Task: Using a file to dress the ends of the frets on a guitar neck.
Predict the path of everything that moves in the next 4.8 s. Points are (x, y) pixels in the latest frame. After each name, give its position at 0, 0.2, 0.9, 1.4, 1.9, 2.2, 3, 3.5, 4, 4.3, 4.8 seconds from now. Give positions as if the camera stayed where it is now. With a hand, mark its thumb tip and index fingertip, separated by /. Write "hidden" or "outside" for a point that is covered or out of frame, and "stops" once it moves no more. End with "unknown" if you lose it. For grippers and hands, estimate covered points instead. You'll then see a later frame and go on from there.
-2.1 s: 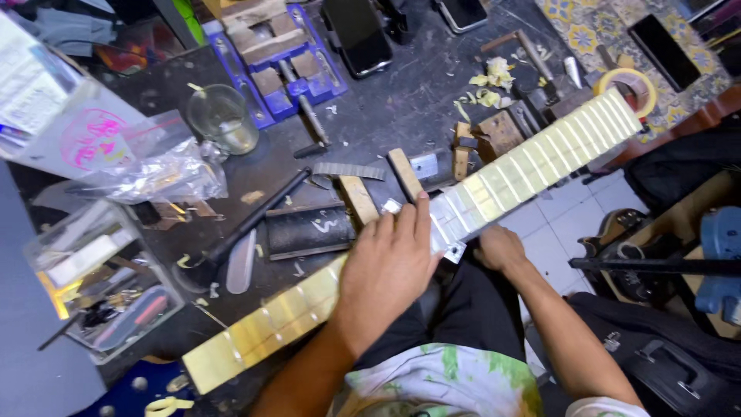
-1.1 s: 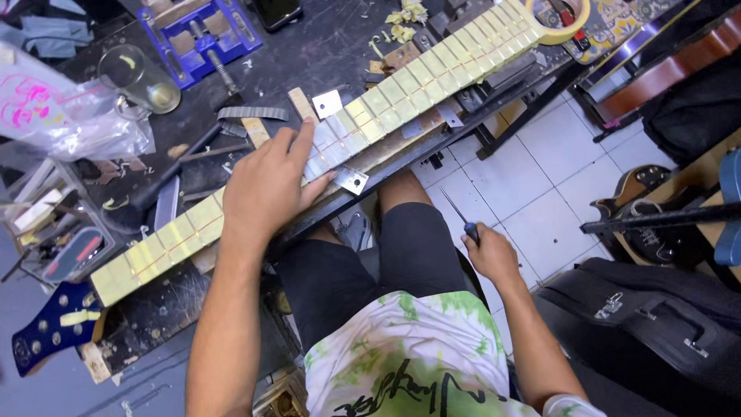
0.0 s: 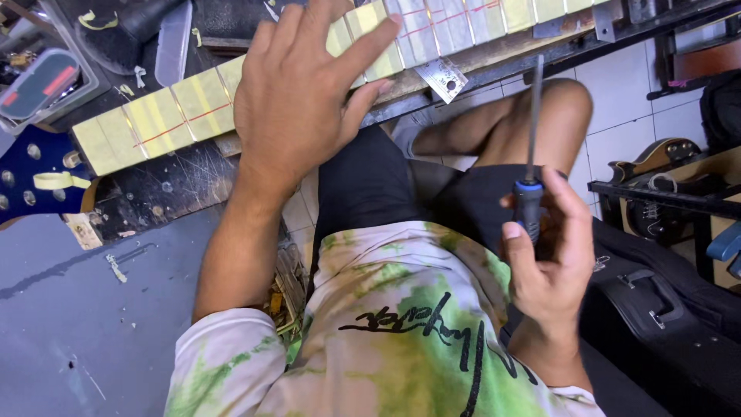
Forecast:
metal file with black and blue handle: (530, 171) (496, 157) (461, 154) (449, 96) (456, 133) (451, 105) (432, 64) (448, 116) (496, 100) (443, 140) (441, 136)
left hand: (385, 77)/(390, 20) (368, 73)/(417, 42) (370, 42)/(440, 41) (343, 34)/(436, 40) (367, 55)/(432, 33) (387, 54)/(403, 21) (386, 79)/(423, 27) (351, 72)/(422, 27) (380, 75)/(408, 22) (351, 67)/(421, 47) (383, 70)/(404, 35)
right hand: (512, 222)/(548, 174) (490, 211)/(514, 167) (467, 207)/(468, 165) (455, 175)/(464, 116) (464, 183)/(469, 132) (460, 163)/(465, 107) (441, 169)/(428, 88) (454, 187)/(450, 122) (492, 171)/(509, 115) (450, 203)/(451, 156) (442, 209)/(442, 146)

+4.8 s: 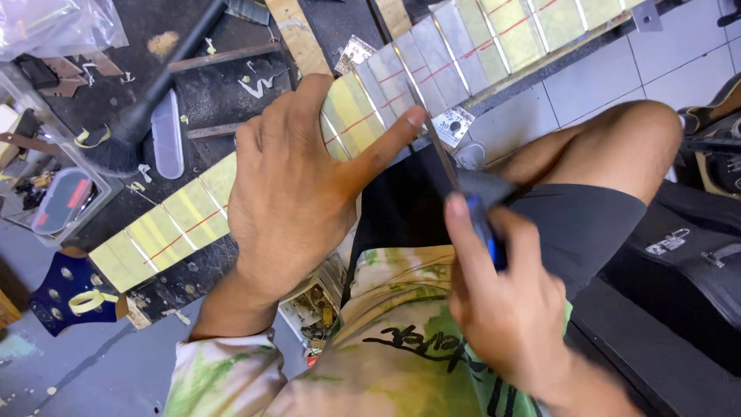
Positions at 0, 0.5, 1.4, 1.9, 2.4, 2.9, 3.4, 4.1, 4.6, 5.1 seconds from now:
metal file with black and blue handle: (453, 181) (460, 202) (524, 169) (471, 211) (430, 136) (420, 125) (451, 195) (419, 112) (513, 185) (474, 201)
left hand: (371, 134)/(387, 97) (411, 138)/(326, 82) (406, 131)/(329, 78) (418, 129)/(332, 83) (366, 135)/(384, 97) (339, 137)/(411, 100) (357, 145)/(411, 102) (335, 147)/(403, 98) (336, 132)/(411, 99) (305, 137)/(423, 100)
right hand: (466, 259)/(454, 195) (479, 256)/(464, 224) (517, 236)/(534, 190) (482, 258)/(472, 228) (453, 222)/(451, 165) (462, 237)/(440, 163) (478, 275)/(450, 200) (460, 211)/(429, 132) (541, 248)/(544, 188) (503, 261)/(494, 204)

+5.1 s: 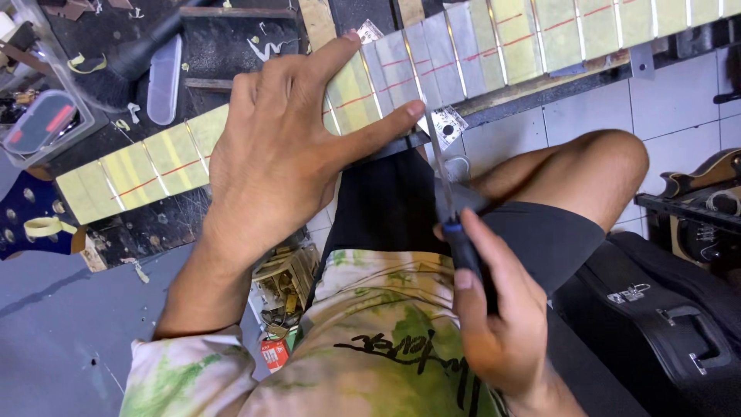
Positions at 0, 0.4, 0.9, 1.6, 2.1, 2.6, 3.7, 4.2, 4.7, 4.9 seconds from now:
metal file with black and blue handle: (449, 208) (436, 153) (438, 169) (428, 131) (433, 134) (425, 124) (436, 169) (443, 207) (444, 211) (424, 145)
left hand: (300, 112)/(419, 99) (346, 122)/(417, 96) (347, 108)/(411, 90) (367, 106)/(410, 77) (368, 127)/(402, 72) (361, 104)/(406, 74) (374, 121)/(413, 92) (374, 124)/(419, 106) (353, 108)/(416, 98) (355, 108)/(414, 96)
right hand: (465, 270)/(467, 215) (453, 224)/(460, 160) (465, 227)/(465, 170) (448, 200)/(451, 137) (458, 192)/(455, 134) (443, 189)/(449, 124) (451, 230)/(462, 177) (455, 267)/(467, 217) (453, 261)/(466, 207) (438, 221)/(445, 161)

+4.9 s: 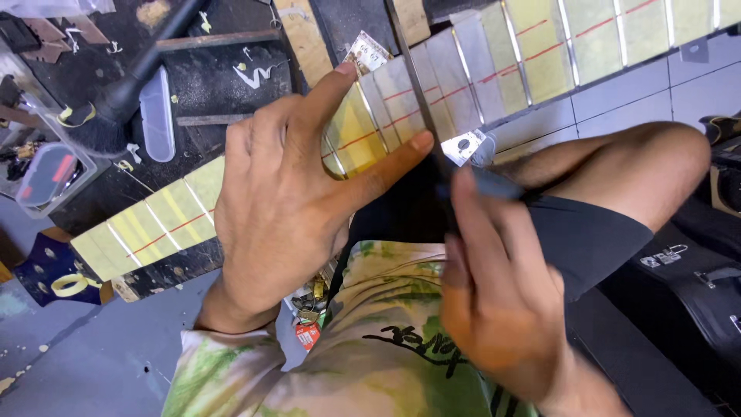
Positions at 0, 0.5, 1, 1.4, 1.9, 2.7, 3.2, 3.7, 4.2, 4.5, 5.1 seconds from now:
metal file with black and blue handle: (442, 171) (501, 170) (527, 228) (515, 217) (498, 216) (441, 242) (432, 252) (426, 245) (416, 220) (424, 240) (415, 224)
left hand: (364, 147)/(429, 131) (370, 144)/(415, 108) (381, 143)/(425, 71) (395, 151)/(441, 128) (349, 175)/(335, 114) (302, 162)/(388, 143) (316, 168)/(385, 142) (324, 177)/(383, 139) (320, 170)/(378, 135) (318, 166)/(377, 142) (300, 174)/(387, 153)
right hand: (464, 252)/(468, 190) (515, 248)/(538, 181) (527, 296)/(559, 243) (529, 288)/(549, 231) (510, 294)/(535, 224) (451, 308)/(464, 251) (440, 312)/(450, 254) (432, 313)/(441, 249) (427, 284)/(439, 215) (436, 309)/(445, 237) (424, 286)/(438, 221)

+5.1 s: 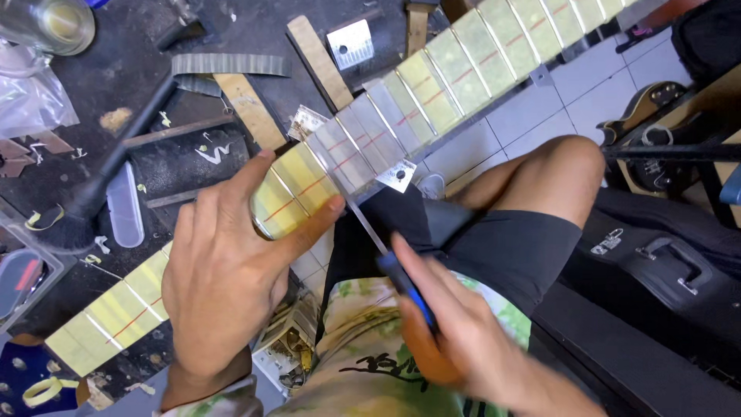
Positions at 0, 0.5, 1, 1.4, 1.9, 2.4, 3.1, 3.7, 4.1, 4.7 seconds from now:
metal file with black and blue handle: (381, 247) (360, 217) (360, 222) (383, 259) (397, 267) (384, 264) (353, 218) (357, 218) (421, 264) (401, 268)
left hand: (274, 227)/(344, 192) (278, 225)/(341, 192) (280, 229)/(340, 194) (279, 226)/(340, 195) (288, 221)/(341, 197) (287, 224)/(335, 192) (273, 226)/(331, 197) (269, 231)/(329, 191) (270, 236)/(326, 188) (290, 224)/(327, 169)
right hand: (402, 301)/(398, 239) (387, 276)/(384, 210) (384, 290)/(379, 229) (403, 316)/(394, 255) (417, 320)/(412, 258) (408, 317)/(397, 266) (378, 292)/(366, 226) (380, 292)/(369, 220) (442, 316)/(436, 257) (421, 317)/(411, 256)

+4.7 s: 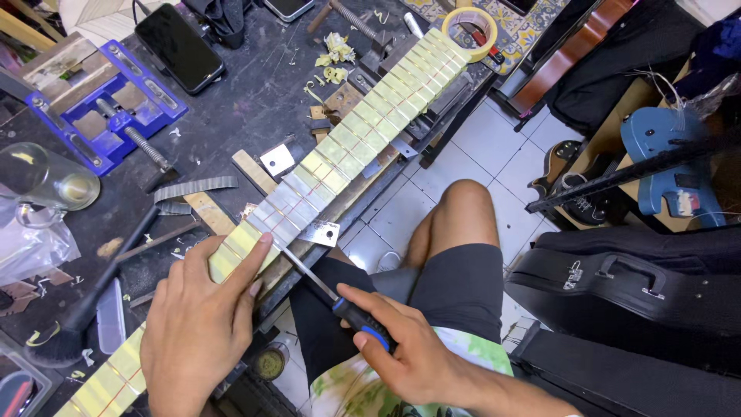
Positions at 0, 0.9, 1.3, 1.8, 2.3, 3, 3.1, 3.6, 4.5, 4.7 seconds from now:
metal file with black and blue handle: (333, 297) (329, 282) (320, 270) (285, 257) (277, 244) (336, 289) (304, 257) (283, 243) (336, 296) (328, 307)
left hand: (246, 290)/(267, 238) (271, 265)/(241, 214) (251, 271)/(263, 247) (249, 266)/(263, 238) (253, 268)/(253, 240) (271, 253)/(222, 243) (258, 258)/(251, 237) (249, 260)/(248, 237) (234, 286)/(229, 269) (216, 287)/(245, 267)
right hand: (358, 333)/(341, 286) (335, 302)/(316, 250) (357, 306)/(335, 265) (316, 297)/(299, 251) (308, 277)/(290, 235) (364, 341)/(333, 297) (342, 312)/(304, 269) (334, 300)/(291, 256) (363, 340)/(357, 291) (358, 346)/(347, 300)

